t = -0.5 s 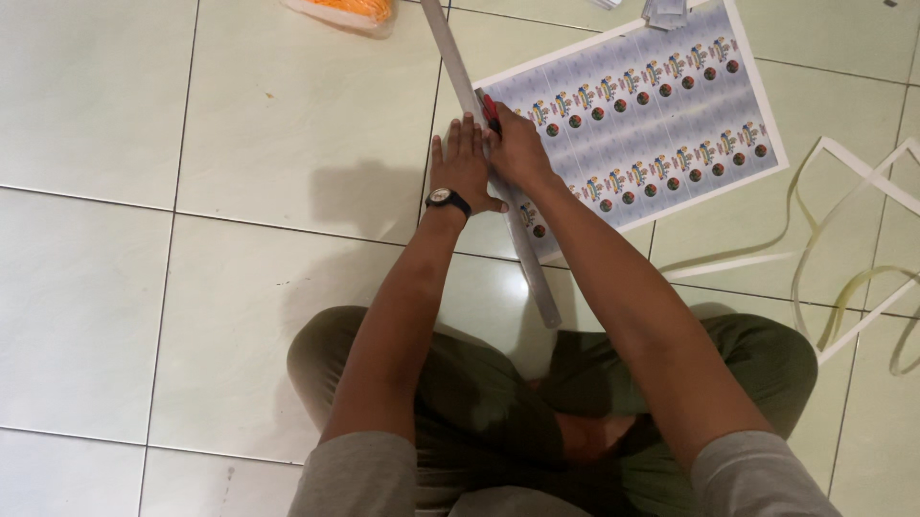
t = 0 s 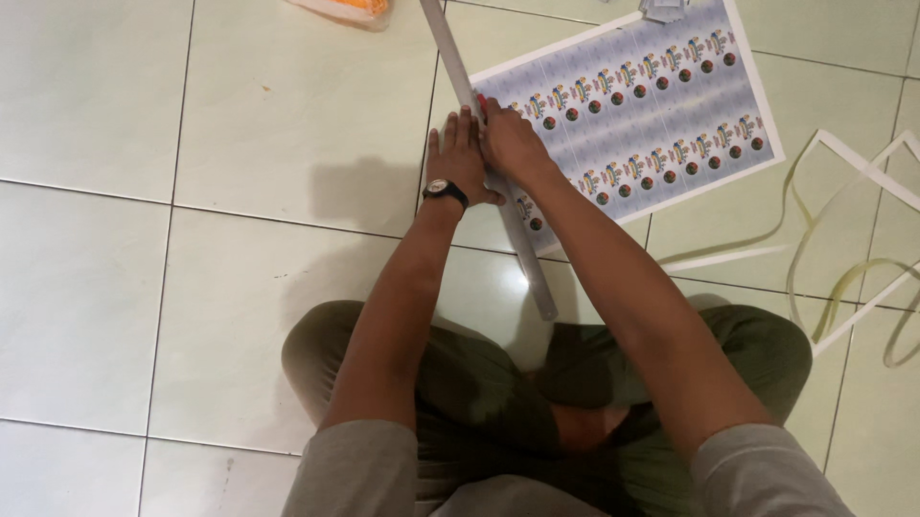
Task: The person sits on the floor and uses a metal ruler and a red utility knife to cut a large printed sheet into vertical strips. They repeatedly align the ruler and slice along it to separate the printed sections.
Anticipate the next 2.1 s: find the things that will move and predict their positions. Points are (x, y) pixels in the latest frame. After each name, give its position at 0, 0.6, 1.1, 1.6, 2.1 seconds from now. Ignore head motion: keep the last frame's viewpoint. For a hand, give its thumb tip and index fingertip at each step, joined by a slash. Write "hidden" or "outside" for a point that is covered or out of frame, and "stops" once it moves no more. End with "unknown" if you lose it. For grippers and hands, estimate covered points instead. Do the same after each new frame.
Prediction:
red utility knife: (483, 106) (519, 202) (537, 251) (544, 269) (544, 269)
right hand: (484, 129)/(490, 103) (534, 235)/(521, 197) (543, 281)/(543, 250) (548, 294)/(551, 267) (551, 297)/(552, 269)

